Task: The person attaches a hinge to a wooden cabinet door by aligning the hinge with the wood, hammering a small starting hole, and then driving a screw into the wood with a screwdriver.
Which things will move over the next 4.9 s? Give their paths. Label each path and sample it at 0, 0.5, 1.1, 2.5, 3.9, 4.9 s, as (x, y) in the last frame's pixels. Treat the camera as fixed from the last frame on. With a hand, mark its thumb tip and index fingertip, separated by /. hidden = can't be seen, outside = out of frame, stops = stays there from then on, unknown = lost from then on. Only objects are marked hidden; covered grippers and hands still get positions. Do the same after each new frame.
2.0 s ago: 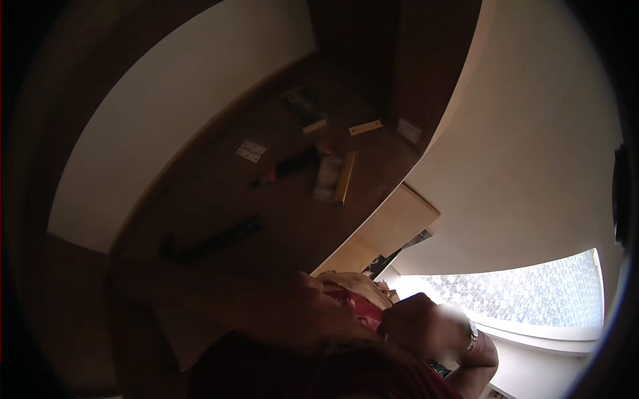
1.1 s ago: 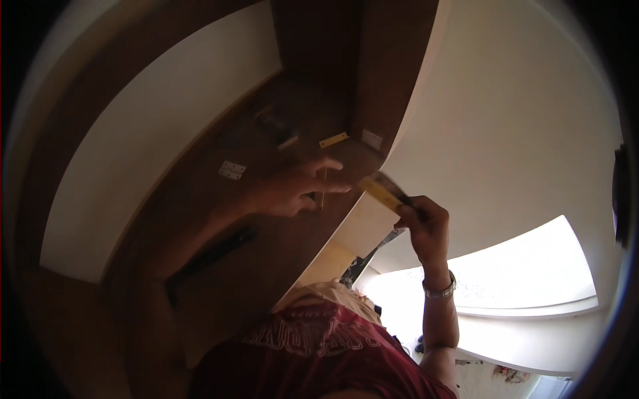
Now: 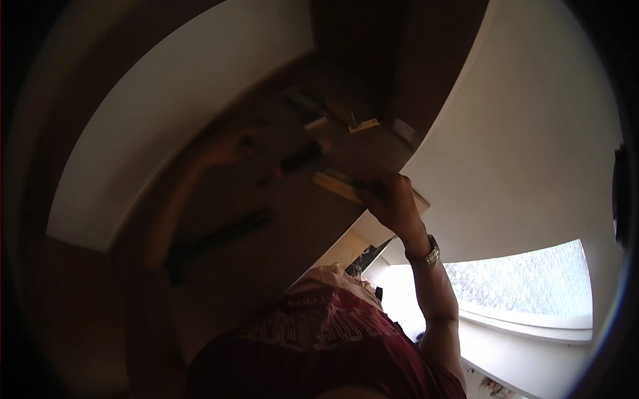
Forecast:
metal butt hinge: (250, 146) (337, 171) (326, 195) (313, 209) (332, 222) (328, 222)
yellow and clear hinge packet: (337, 185) (348, 190) (342, 194) (342, 206) (333, 203) (335, 219)
left hand: (247, 152)/(259, 136) (328, 173)/(327, 164) (324, 189)/(325, 185) (315, 192)/(320, 175) (314, 210)/(329, 198) (324, 220)/(334, 207)
right hand: (364, 192)/(362, 181) (366, 191)/(363, 183) (353, 197)/(349, 182) (353, 179)/(346, 173) (336, 181)/(329, 175) (338, 180)/(331, 171)

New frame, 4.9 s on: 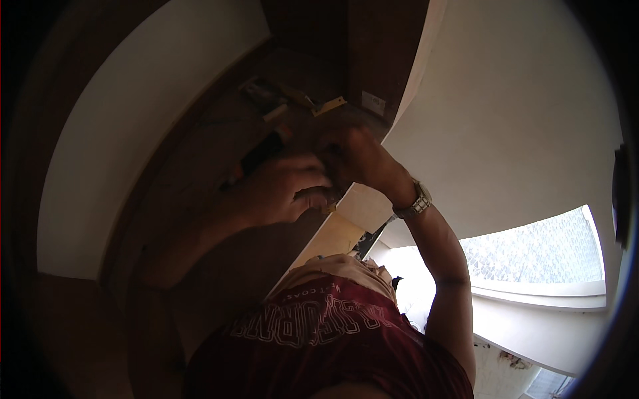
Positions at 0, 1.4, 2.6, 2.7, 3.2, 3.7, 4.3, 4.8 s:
metal butt hinge: (326, 198) (345, 174) (357, 164) (356, 167) (354, 165) (356, 166) stops
yellow and clear hinge packet: (330, 201) (340, 183) (349, 173) (347, 175) (348, 172) (348, 175) (347, 175) (347, 164)
left hand: (319, 204)/(328, 186) (329, 182)/(336, 170) (342, 170)/(343, 157) (342, 170)/(343, 158) (342, 173)/(344, 161) (343, 175)/(343, 165) (341, 175)/(341, 165) (233, 125)/(238, 118)
right hand: (329, 156)/(319, 147) (354, 184)/(348, 157) (361, 172)/(355, 146) (359, 172)/(355, 148) (357, 173)/(354, 148) (360, 150)/(358, 141) (352, 155)/(355, 149) (352, 152)/(354, 142)

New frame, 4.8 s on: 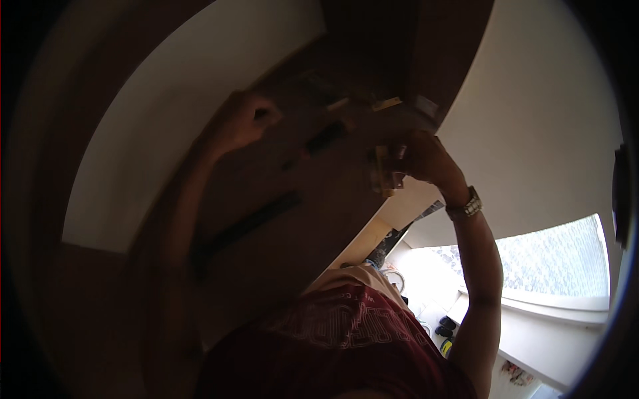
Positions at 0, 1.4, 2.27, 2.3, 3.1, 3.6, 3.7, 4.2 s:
yellow and clear hinge packet: (381, 172) (377, 182) (378, 184) (377, 184) (378, 157) (387, 158) (385, 160) (375, 171)
black claw hammer: (246, 223) (246, 223) (246, 223) (246, 223) (217, 246) (261, 189) (345, 181) (423, 186)
left hand: (270, 129)/(275, 121) (385, 179)/(387, 175) (382, 176)/(383, 174) (382, 176)/(383, 174) (384, 188)/(383, 182) (375, 180)/(374, 177) (368, 179)/(368, 176) (379, 181)/(377, 179)
right hand: (387, 161)/(389, 150) (381, 167)/(374, 140) (384, 166)/(386, 151) (383, 165)/(385, 150) (257, 210)/(244, 194) (299, 211)/(282, 184) (367, 206)/(360, 173) (447, 219)/(446, 196)

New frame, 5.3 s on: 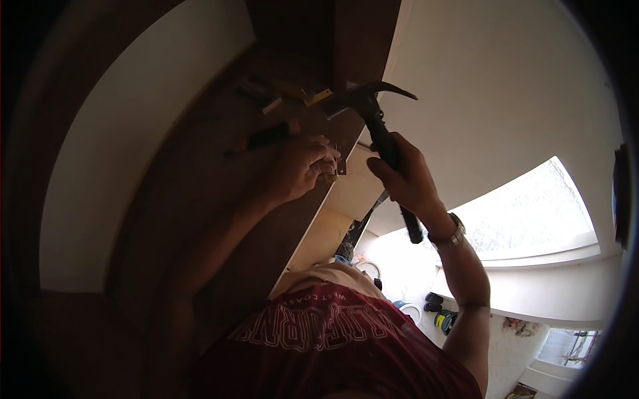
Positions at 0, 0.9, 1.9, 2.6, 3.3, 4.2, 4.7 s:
metal butt hinge: (338, 166) (297, 149) (313, 145) (313, 145) hidden hidden hidden
yellow and clear hinge packet: (329, 172) (287, 138) (291, 143) (286, 144) (230, 144) (211, 146) (216, 137)
yellow and clear hinge packet: (289, 89) (289, 89) (289, 89) (289, 89) (296, 88) (276, 97) (244, 112)
black claw hammer: (383, 143) (339, 145) (208, 248) (243, 234) stops
left hand: (328, 163)/(333, 159) (284, 160)/(289, 155) (222, 136)/(220, 133) (287, 144)/(290, 125) (231, 126)/(229, 95) (270, 117)/(264, 98) (251, 124)/(253, 100)
right hand: (375, 165)/(379, 147) (326, 152)/(332, 144) (237, 249)/(214, 238) (310, 139)/(309, 131) (310, 97)/(315, 83) (292, 113)/(293, 115) (266, 146)/(277, 128)

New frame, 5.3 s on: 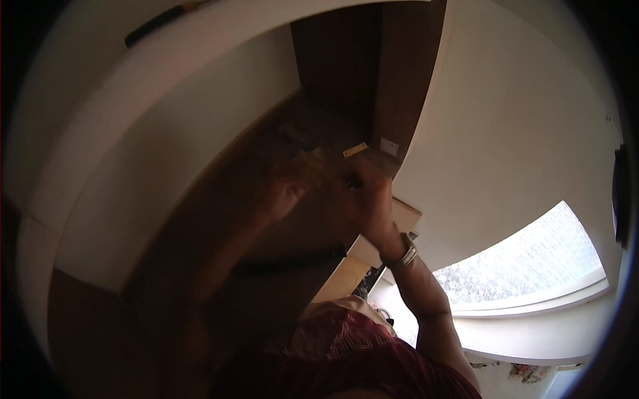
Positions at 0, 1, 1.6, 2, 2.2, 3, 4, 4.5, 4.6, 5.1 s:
metal butt hinge: hidden (317, 214) (331, 207) (341, 202) (343, 202) (341, 205) (341, 206) (343, 200) (337, 201) (336, 201)
yellow and clear hinge packet: (310, 168) (323, 201) (331, 193) (332, 192) (332, 193) (329, 195) (330, 194) (331, 198) (324, 198) (325, 196)
left hand: (305, 174)/(309, 155) (306, 209)/(323, 208) (327, 213)/(328, 200) (325, 215)/(327, 197) (329, 216)/(333, 199) (329, 215)/(329, 202) (329, 212)/(329, 201) (255, 179)/(256, 174) (219, 185)/(221, 179) (208, 199)/(212, 193)
right hand: (334, 184)/(340, 169) (352, 192)/(351, 179) (356, 203)/(350, 190) (339, 188)/(342, 183) (335, 188)/(337, 179) (335, 190)/(339, 178) (334, 190)/(335, 175) (337, 185)/(330, 167) stops

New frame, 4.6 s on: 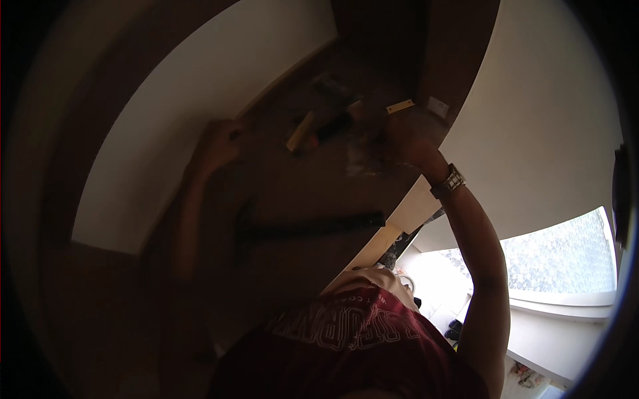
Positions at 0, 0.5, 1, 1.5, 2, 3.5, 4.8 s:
black claw hammer: (307, 227) (307, 227) (307, 227) (307, 227) (307, 227) (307, 227) (413, 155)
left hand: (245, 141)/(248, 135) (234, 156)/(237, 150) (240, 162)/(242, 157) (279, 151)/(285, 144) (370, 160)/(371, 153) (371, 163)/(370, 162) (369, 164)/(370, 162)
right hand: (370, 147)/(365, 129) (371, 146)/(367, 127) (376, 149)/(368, 123) (369, 147)/(362, 123) (372, 147)/(368, 130) (377, 155)/(372, 143) (435, 184)/(436, 166)

